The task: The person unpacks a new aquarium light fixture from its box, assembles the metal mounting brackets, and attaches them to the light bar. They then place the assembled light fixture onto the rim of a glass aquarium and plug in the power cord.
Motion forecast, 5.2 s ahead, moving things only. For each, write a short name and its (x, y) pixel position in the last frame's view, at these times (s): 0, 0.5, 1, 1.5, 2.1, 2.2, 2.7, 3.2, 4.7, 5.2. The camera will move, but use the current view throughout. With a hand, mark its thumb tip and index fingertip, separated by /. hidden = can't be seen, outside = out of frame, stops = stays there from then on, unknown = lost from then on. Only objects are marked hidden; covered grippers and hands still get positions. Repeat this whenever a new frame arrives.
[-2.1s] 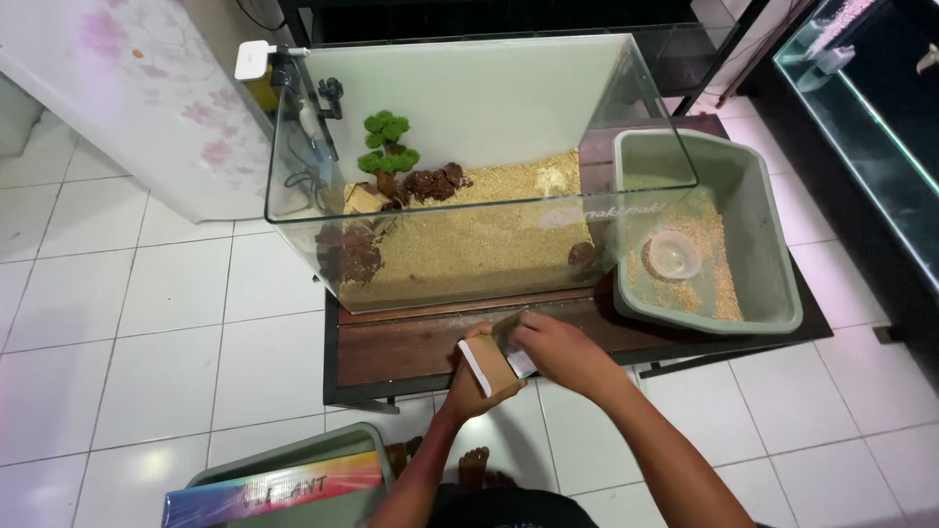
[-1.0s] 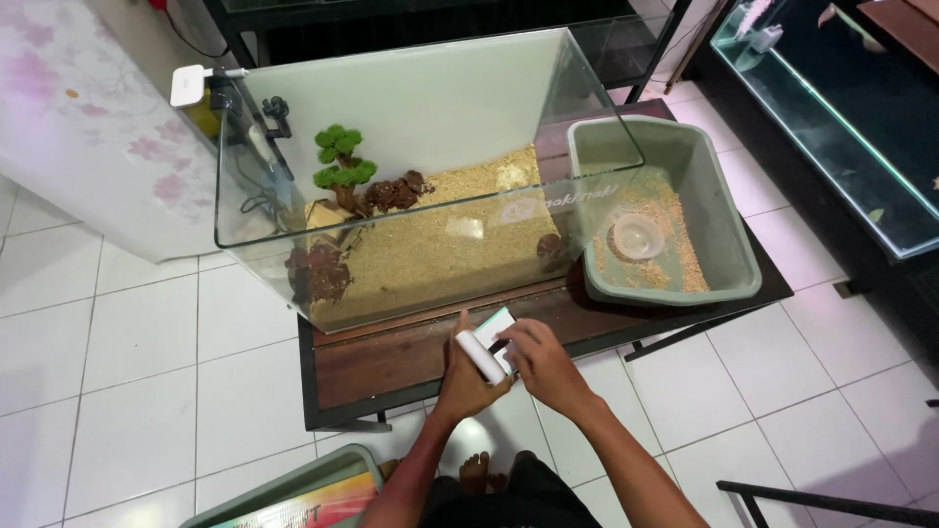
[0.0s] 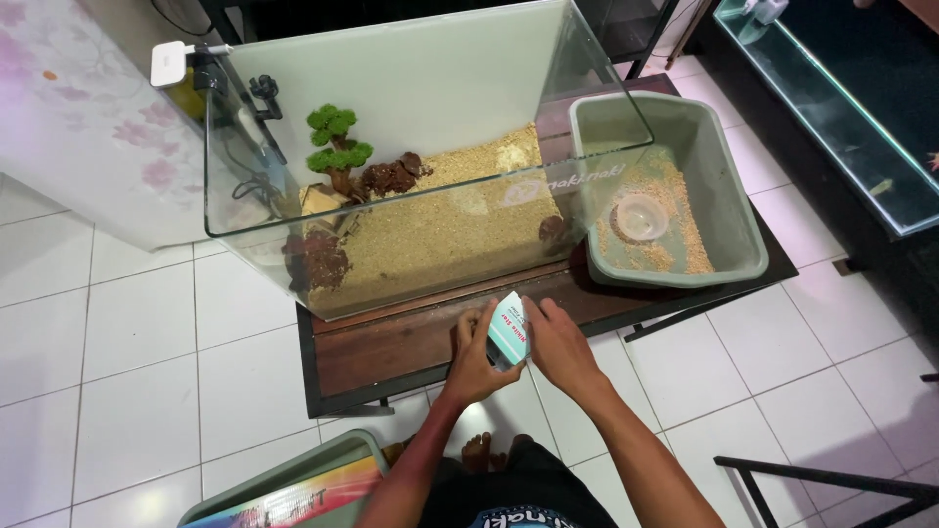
teal and white product box: (506, 331) (508, 334) (664, 295) (851, 326) (882, 227) (880, 215) (845, 181) (775, 195) (777, 220) hidden
green plastic tub with gravel: (662, 194) (662, 194) (662, 194) (662, 194) (662, 194) (672, 190) (644, 137) (669, 106) (665, 128) hidden
left hand: (521, 371)/(494, 302) (521, 367)/(497, 303) (641, 331)/(629, 266) (789, 363)/(798, 295) (760, 316)/(783, 243) (705, 299)/(746, 259) (699, 217)/(713, 202) (719, 198)/(741, 182) (518, 296)/(517, 285) (360, 512)/(349, 495)
right hand: (528, 325)/(525, 301) (514, 335)/(529, 301) (651, 321)/(683, 283) (804, 356)/(852, 337) (821, 257)/(881, 233) (821, 246)/(877, 221) (782, 220)/(819, 194) (724, 235)/(762, 204) (530, 310)/(517, 286) (386, 517)/(352, 499)

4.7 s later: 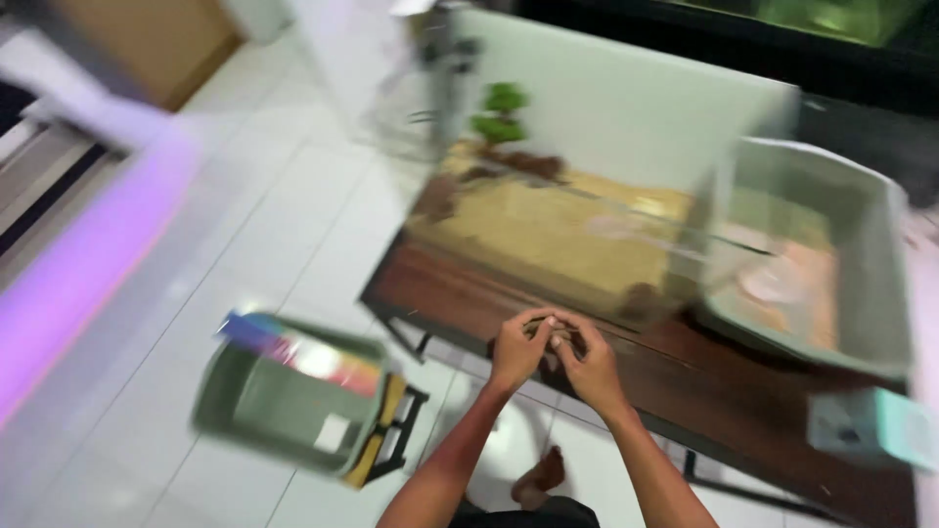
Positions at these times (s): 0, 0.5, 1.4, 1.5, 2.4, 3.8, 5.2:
small white cardboard box: (332, 433) (332, 433) hidden hidden (342, 421) (142, 318) (463, 268)
left hand: (551, 321)/(557, 312) (319, 381)/(322, 365) (275, 373)/(272, 361) (273, 374)/(271, 364) (351, 438)/(336, 416) (124, 309)/(110, 290) (470, 252)/(470, 230)
right hand: (552, 339)/(555, 312) (331, 398)/(322, 369) (295, 374)/(282, 347) (296, 372)/(282, 345) (339, 393)/(330, 371) (164, 322)/(173, 272) (468, 295)/(504, 244)

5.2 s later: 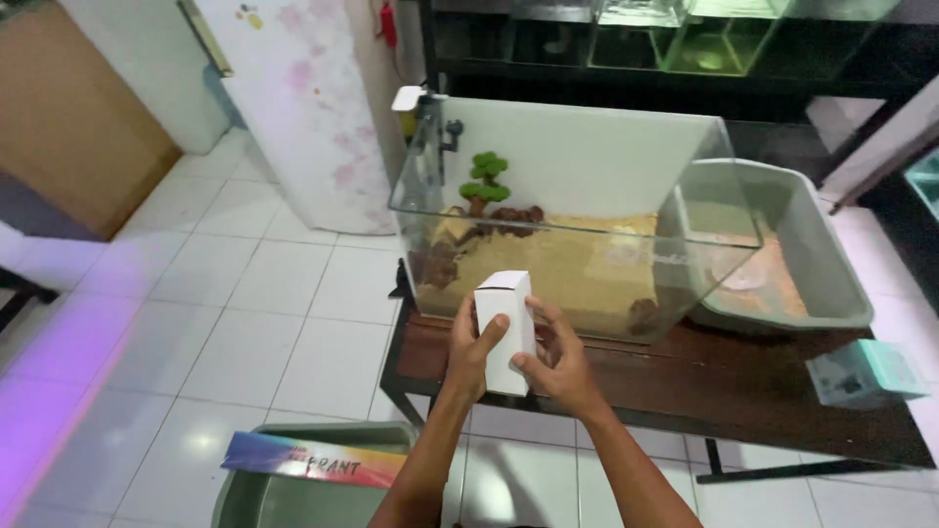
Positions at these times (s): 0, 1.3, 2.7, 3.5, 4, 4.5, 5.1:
small white cardboard box: (505, 331) (665, 363) (626, 360) (619, 364) (606, 376) (588, 358) (591, 360)
left hand: (508, 315)/(495, 295) (651, 389)/(654, 324) (613, 387)/(624, 360) (608, 382)/(607, 389) (596, 397)/(610, 405) (583, 376)/(596, 381) (584, 378)/(594, 380)
right hand: (509, 356)/(528, 300) (674, 377)/(693, 370) (680, 360)/(683, 344) (664, 365)/(641, 360) (616, 367)/(620, 361) (609, 355)/(604, 341) (629, 372)/(619, 353)

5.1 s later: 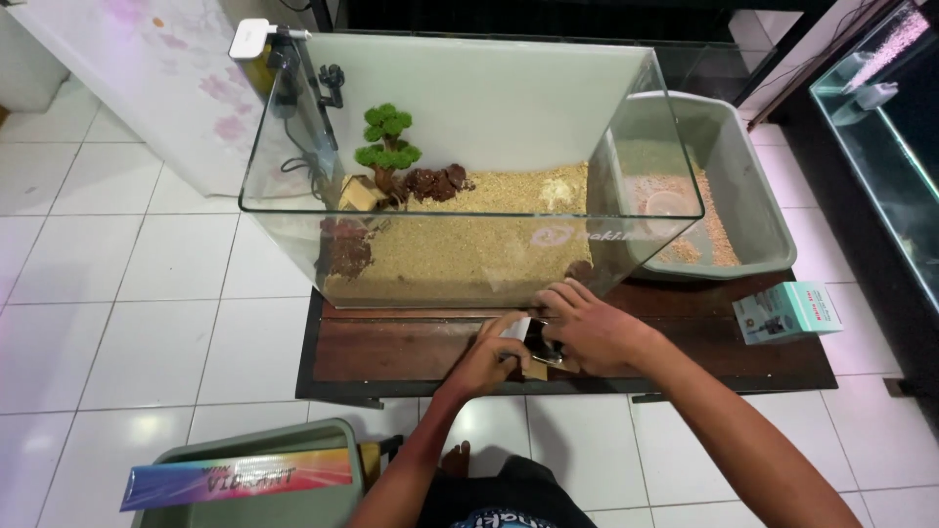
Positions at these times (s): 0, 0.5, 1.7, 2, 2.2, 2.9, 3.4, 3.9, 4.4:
small white cardboard box: (524, 343) (516, 334) (506, 346) stops
metal wire bracket with black clip: (546, 340) (599, 287) (471, 337) (485, 364) (500, 374) (509, 389) stops
left hand: (518, 362)/(528, 366) (508, 361)/(504, 350) (448, 312)/(464, 315) (478, 340)/(487, 333) (496, 352)/(499, 336) (509, 370)/(509, 372) (509, 361)/(515, 362) (507, 364)/(514, 358) (504, 360)/(491, 334)
right hand: (563, 354)/(552, 335) (644, 290)/(609, 282) (507, 326)/(498, 331) (525, 327)/(513, 330) (535, 333)/(518, 332) (511, 340)/(515, 336) (510, 347)/(509, 346) (510, 330)/(520, 327) (509, 351)/(505, 349)

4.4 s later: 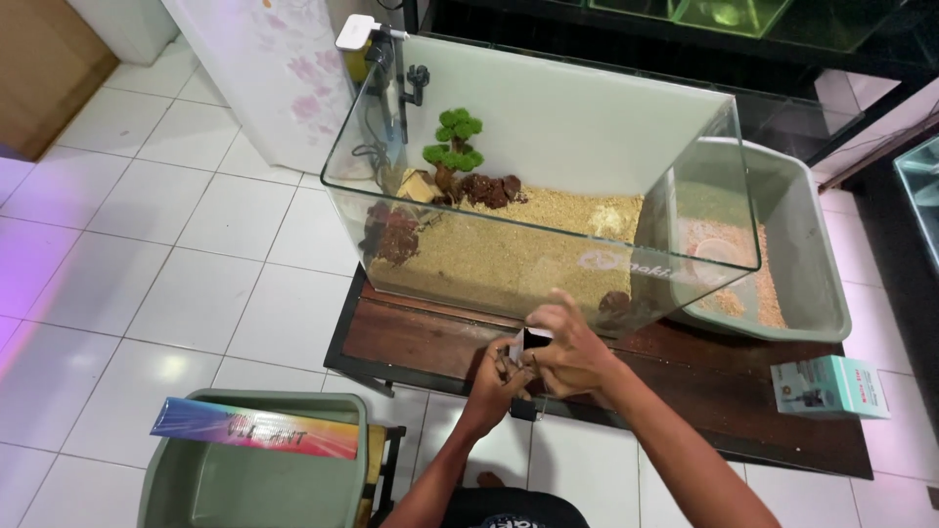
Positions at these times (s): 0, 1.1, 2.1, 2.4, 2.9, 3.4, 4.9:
metal wire bracket with black clip: (524, 399) (530, 393) (561, 436) (562, 447) (555, 508) (579, 494) (643, 373)
metal wire bracket with black clip: hidden (580, 311) (600, 367) (608, 394) (621, 432) (641, 466) (674, 387)
left hand: (527, 370)/(519, 343) (523, 361)/(526, 333) (562, 390)/(572, 369) (563, 379)/(570, 401) (583, 460)/(579, 415) (570, 430)/(592, 441) (651, 382)/(636, 365)
right hand: (536, 361)/(532, 359) (633, 301)/(628, 301) (639, 329)/(626, 325) (623, 386)/(601, 349) (643, 443)/(611, 444) (662, 472)/(642, 445) (678, 392)/(681, 382)

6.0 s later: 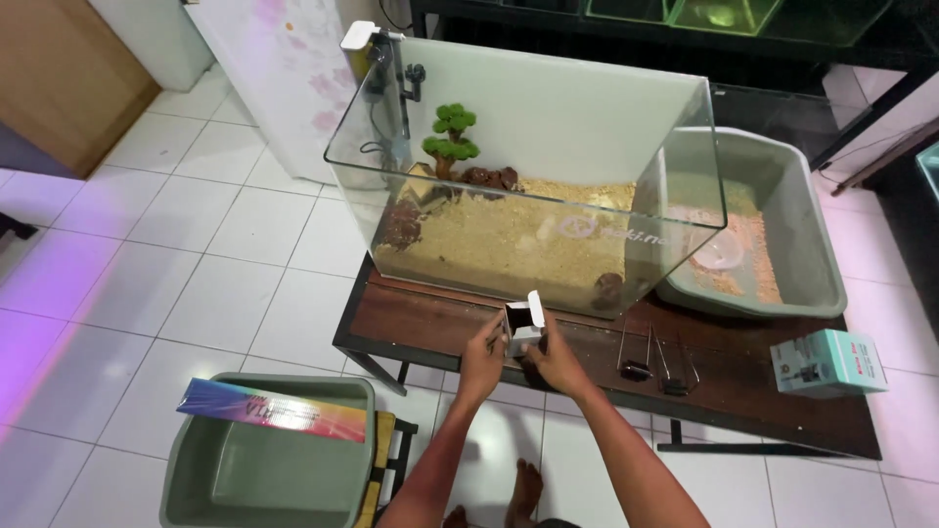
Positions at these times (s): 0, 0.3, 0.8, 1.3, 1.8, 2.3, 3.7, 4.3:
small white cardboard box: (522, 327) (524, 330) (622, 340) (759, 391) (756, 357) (760, 360) hidden hidden
left hand: (502, 331)/(503, 305) (504, 336)/(504, 308) (596, 332)/(608, 320) (743, 384)/(746, 372) (746, 373)/(742, 355) (752, 380)/(747, 364) (299, 427)/(302, 413) (270, 447)/(264, 444)
right hand: (523, 344)/(533, 302) (524, 346)/(533, 305) (612, 359)/(644, 329) (745, 406)/(784, 388) (755, 380)/(771, 368) (747, 381)/(766, 378) (304, 429)/(300, 422) (281, 437)/(278, 416)

